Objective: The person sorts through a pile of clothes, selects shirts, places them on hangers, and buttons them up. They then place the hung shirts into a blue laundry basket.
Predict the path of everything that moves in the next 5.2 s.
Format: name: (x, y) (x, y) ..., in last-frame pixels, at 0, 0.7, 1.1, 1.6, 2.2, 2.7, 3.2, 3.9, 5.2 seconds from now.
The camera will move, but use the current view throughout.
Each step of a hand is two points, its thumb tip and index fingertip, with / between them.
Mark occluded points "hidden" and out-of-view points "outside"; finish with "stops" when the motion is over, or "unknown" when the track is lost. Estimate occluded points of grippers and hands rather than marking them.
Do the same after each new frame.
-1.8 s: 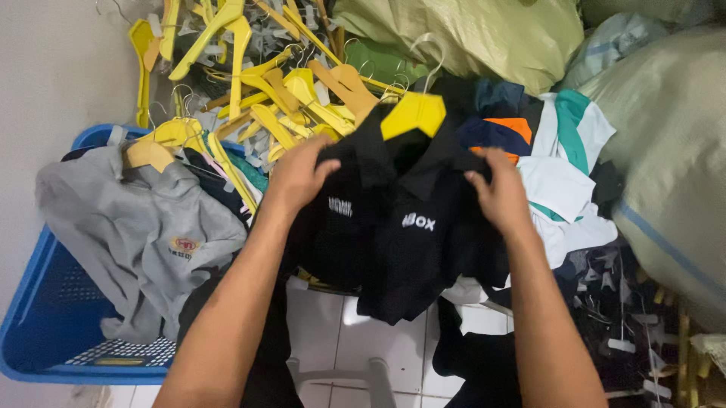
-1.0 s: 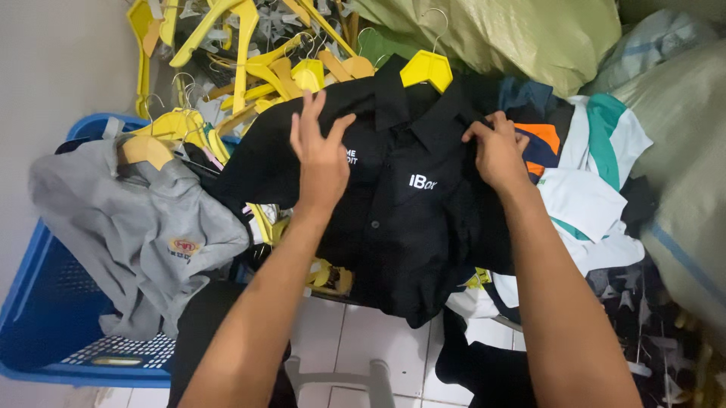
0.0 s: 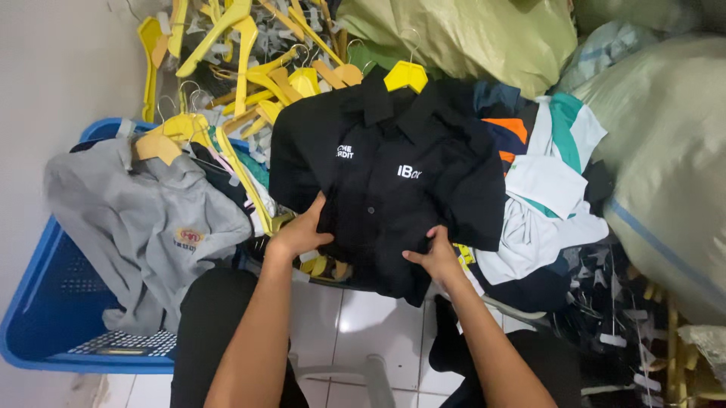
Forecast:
left hand: (332, 239)/(326, 187) (348, 219)/(334, 176) (350, 234)/(331, 183) (337, 228)/(319, 191) (342, 197)/(323, 179) (351, 260)/(350, 250) (375, 237)/(370, 235) (383, 225)/(381, 227) (389, 228)/(384, 221)
right hand: (405, 254)/(429, 235) (416, 244)/(430, 202) (403, 252)/(427, 211) (388, 244)/(404, 240) (354, 261)/(379, 262) (375, 259)/(386, 252) (389, 234)/(392, 228) (387, 236)/(390, 219) (392, 224)/(410, 213)

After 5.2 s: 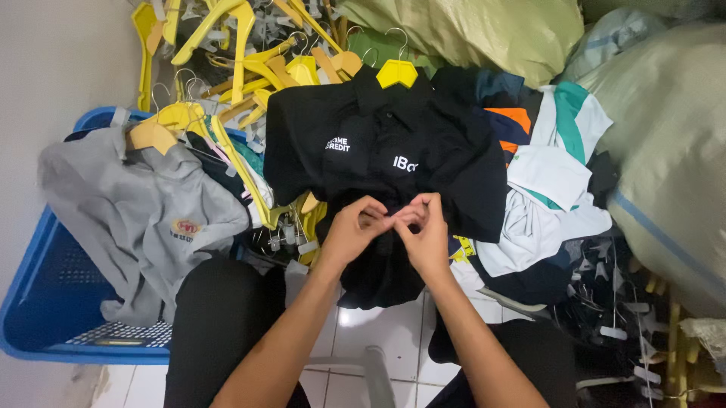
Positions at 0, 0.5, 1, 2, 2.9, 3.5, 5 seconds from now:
black collared shirt on yellow hanger: (379, 179) (378, 178) (380, 179) (380, 182) (379, 181) (382, 142) (384, 161)
left hand: (390, 222)/(384, 214) (381, 215)/(381, 210) (382, 216)/(377, 206) (383, 222)/(376, 212) (345, 134)/(322, 84) (348, 55)/(340, 22) (346, 204)/(341, 202)
right hand: (393, 218)/(411, 206) (390, 220)/(395, 217) (390, 220)/(392, 222) (395, 223)/(404, 226) (445, 154)/(475, 116) (483, 85)/(499, 69) (378, 231)/(375, 231)

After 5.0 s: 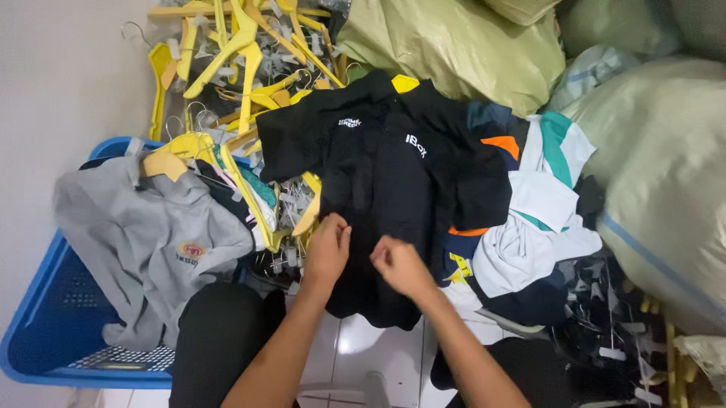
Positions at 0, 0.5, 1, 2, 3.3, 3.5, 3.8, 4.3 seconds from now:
left hand: (348, 228)/(344, 226) (342, 254)/(352, 249) (352, 266)/(347, 250) (357, 260)/(351, 257) (362, 267)/(360, 264) stops
right hand: (378, 253)/(376, 254) (358, 269)/(362, 269) (367, 269)/(377, 275) (372, 268)/(379, 274) (375, 269)/(383, 274) (374, 270)/(379, 273) (374, 269)/(377, 270) (374, 269)/(374, 271)

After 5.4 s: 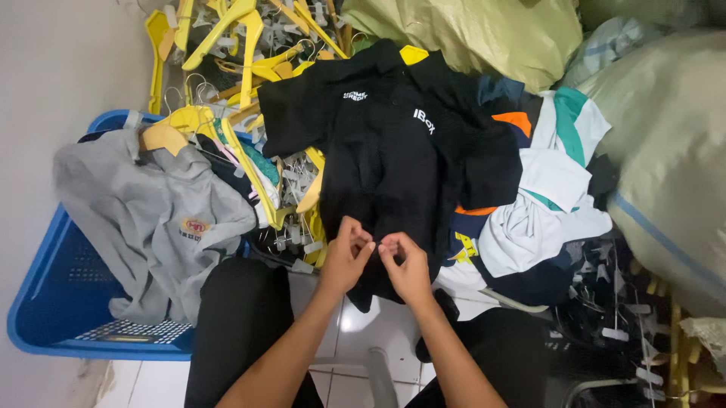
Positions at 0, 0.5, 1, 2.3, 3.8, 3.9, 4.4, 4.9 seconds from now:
black collared shirt on yellow hanger: (387, 165) (385, 165) (388, 166) (385, 163) (394, 158) (397, 169) (375, 190) (283, 121)
left hand: (370, 242)/(358, 233) (372, 249)/(361, 240) (350, 243)/(350, 236) (362, 231)/(360, 226) (349, 103)/(351, 73) (342, 116)/(340, 84) (293, 226)/(290, 208) (369, 231)/(339, 192)
right hand: (380, 246)/(382, 246) (379, 252)/(380, 254) (402, 242)/(407, 240) (397, 238)/(399, 232) (462, 132)/(469, 106) (468, 143)/(473, 111) (476, 133)/(476, 106) (364, 69)/(362, 36)

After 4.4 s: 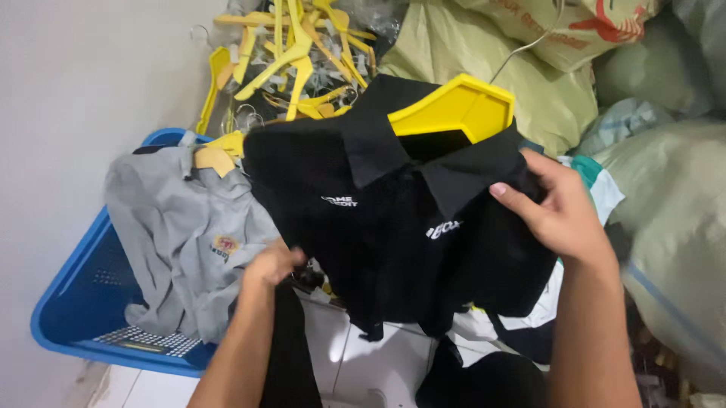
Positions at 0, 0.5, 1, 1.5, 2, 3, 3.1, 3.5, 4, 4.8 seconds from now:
black collared shirt on yellow hanger: (397, 227) (334, 157) (253, 167) (190, 222) (207, 237) (212, 228) (210, 229) (188, 239) stops
white and teal shirt: (596, 198) (596, 198) (596, 198) (596, 198) (596, 198) (596, 198) (596, 198) (596, 198) (596, 198) (604, 236)
left hand: (312, 249)/(310, 231) (384, 264)/(359, 222) (255, 195)/(247, 178) (174, 265)/(163, 249) (169, 248)/(127, 212) (220, 212)/(190, 160) (218, 212)/(190, 164) (253, 209)/(238, 180) (379, 299)/(386, 276) (477, 303)/(483, 295)
right hand: (498, 191)/(499, 168) (409, 129)/(410, 102) (330, 151)/(328, 136) (243, 191)/(244, 191) (243, 200)/(250, 194) (244, 184)/(252, 169) (242, 187)/(251, 171) (274, 229)/(278, 212) (426, 283)/(427, 283) (520, 288)/(546, 277)

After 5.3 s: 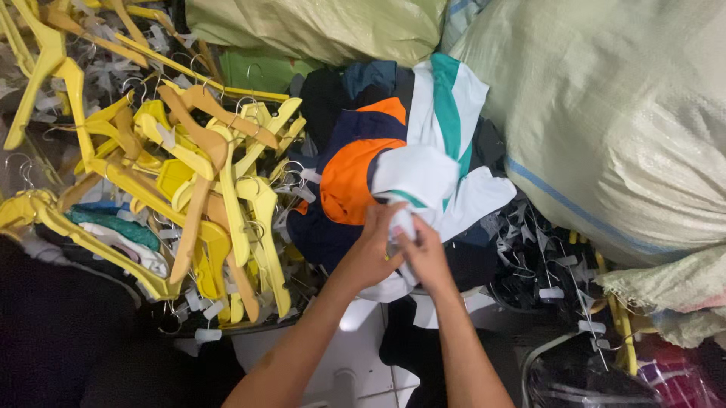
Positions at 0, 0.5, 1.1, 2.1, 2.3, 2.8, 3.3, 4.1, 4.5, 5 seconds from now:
white and teal shirt: (431, 176) (401, 189) (341, 221) (328, 232) (324, 234) (332, 237) (321, 242) (308, 252) (313, 255) (306, 252)
pale yellow hanger: (231, 167) (231, 167) (231, 167) (231, 167) (231, 167) (239, 182) (234, 154) (306, 125) (341, 143) (362, 170)
left hand: (405, 251)/(403, 204) (322, 230)/(304, 223) (238, 278)/(221, 261) (238, 300)/(242, 282) (224, 297)/(220, 277) (258, 315)/(259, 304) (223, 289)/(222, 271) (208, 278)/(212, 264) (218, 277)/(223, 262) (241, 280)/(233, 269)
right hand: (398, 232)/(399, 218) (342, 269)/(354, 226) (279, 323)/(282, 272) (273, 318)/(271, 281) (272, 304)/(268, 271) (253, 248)/(277, 248) (264, 230)/(266, 226) (334, 245)/(336, 225) (337, 269)/(336, 245) (324, 281)/(325, 285)

